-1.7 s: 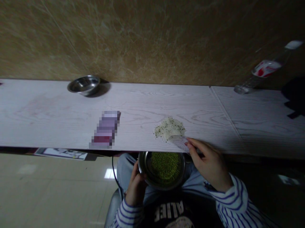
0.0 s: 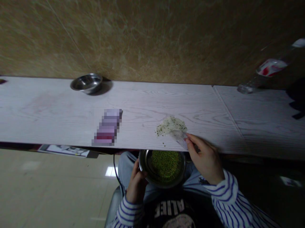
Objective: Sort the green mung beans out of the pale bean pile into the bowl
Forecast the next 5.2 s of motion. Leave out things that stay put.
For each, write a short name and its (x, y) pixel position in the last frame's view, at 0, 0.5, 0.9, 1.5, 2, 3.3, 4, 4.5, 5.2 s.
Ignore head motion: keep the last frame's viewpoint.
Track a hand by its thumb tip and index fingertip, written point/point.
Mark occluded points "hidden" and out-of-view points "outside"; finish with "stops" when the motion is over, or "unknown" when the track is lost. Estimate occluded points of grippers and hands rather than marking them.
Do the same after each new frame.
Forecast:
clear plastic protractor: (179, 138) (171, 140) (177, 137) (171, 140) (171, 140) (172, 141) (167, 140) (169, 137) (170, 139)
right hand: (189, 140)/(184, 135) (182, 142)/(176, 138) (186, 139)/(180, 135) (182, 142)/(175, 138) (180, 141)/(176, 137) (183, 141)/(177, 138) (179, 140)/(172, 137) (178, 136)/(172, 134) (180, 139)/(175, 136)

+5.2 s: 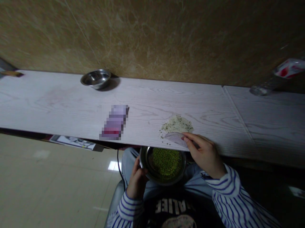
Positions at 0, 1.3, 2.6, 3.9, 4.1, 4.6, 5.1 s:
clear plastic protractor: (176, 138) (172, 140) (171, 139) (169, 140) (169, 142) (167, 141) (168, 135)
right hand: (187, 139)/(181, 136) (183, 138)/(177, 136) (182, 137)/(176, 136) (181, 139)/(174, 137) (180, 141)/(173, 139) (178, 141)/(172, 137) (177, 136)/(172, 132)

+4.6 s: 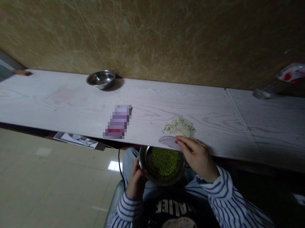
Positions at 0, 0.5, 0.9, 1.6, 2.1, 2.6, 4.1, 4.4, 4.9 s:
clear plastic protractor: (169, 142) (170, 136) (172, 131) (188, 125) (182, 121) (174, 125) (180, 139) (184, 141) (186, 140)
steel bowl of green mung beans: (162, 163) (162, 164) (163, 164) (168, 165) stops
left hand: (146, 168)/(145, 154) (147, 167)/(145, 153) (148, 166)/(146, 153) (152, 166)/(150, 152) (149, 167)/(147, 152) (148, 166)/(147, 153) (150, 168)/(148, 153) stops
right hand: (180, 141)/(174, 138) (179, 137)/(174, 133) (181, 134)/(176, 129) (197, 128)/(193, 122) (189, 121)/(186, 117) (182, 125)/(177, 121) (191, 138)/(185, 135) (194, 141)/(189, 137) (196, 141)/(191, 137)

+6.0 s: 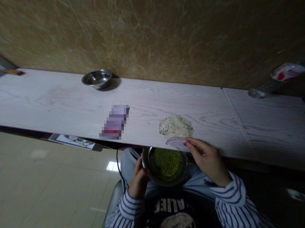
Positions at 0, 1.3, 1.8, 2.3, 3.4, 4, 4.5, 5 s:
clear plastic protractor: (178, 143) (179, 137) (175, 137) (174, 139) (174, 139) (171, 140) stops
right hand: (188, 143)/(183, 140) (187, 138)/(183, 133) (184, 138)/(179, 133) (184, 139)/(179, 135) (183, 140)/(179, 136) (181, 141)/(177, 137) stops

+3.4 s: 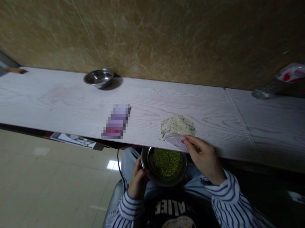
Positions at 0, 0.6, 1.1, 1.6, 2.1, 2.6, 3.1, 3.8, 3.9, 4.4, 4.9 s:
clear plastic protractor: (176, 140) (173, 141) (175, 139) (173, 140) (176, 140) (175, 140) (173, 139) (171, 140) (170, 140) (172, 138) (178, 133)
right hand: (185, 141)/(181, 137) (183, 142)/(179, 138) (184, 140)/(180, 136) (183, 140)/(178, 136) (185, 141)/(181, 137) (184, 140)/(180, 136) (183, 139)/(178, 135) (181, 140)/(176, 136) (180, 140)/(175, 136) (182, 137)/(176, 134) (186, 135)/(182, 130)

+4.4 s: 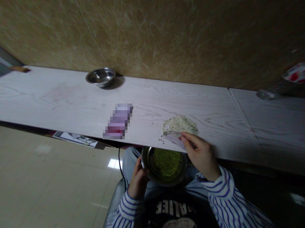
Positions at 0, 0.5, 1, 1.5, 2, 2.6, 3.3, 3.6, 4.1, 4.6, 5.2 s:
clear plastic protractor: (175, 138) (181, 134) (178, 136) (178, 136) (174, 137) (176, 136) (176, 135) (174, 136) (176, 134) (174, 136) (173, 136)
right hand: (184, 138)/(179, 134) (189, 135)/(185, 131) (187, 137)/(182, 133) (187, 137)/(182, 132) (184, 137)/(179, 133) (185, 136)/(180, 132) (184, 136)/(180, 132) stops

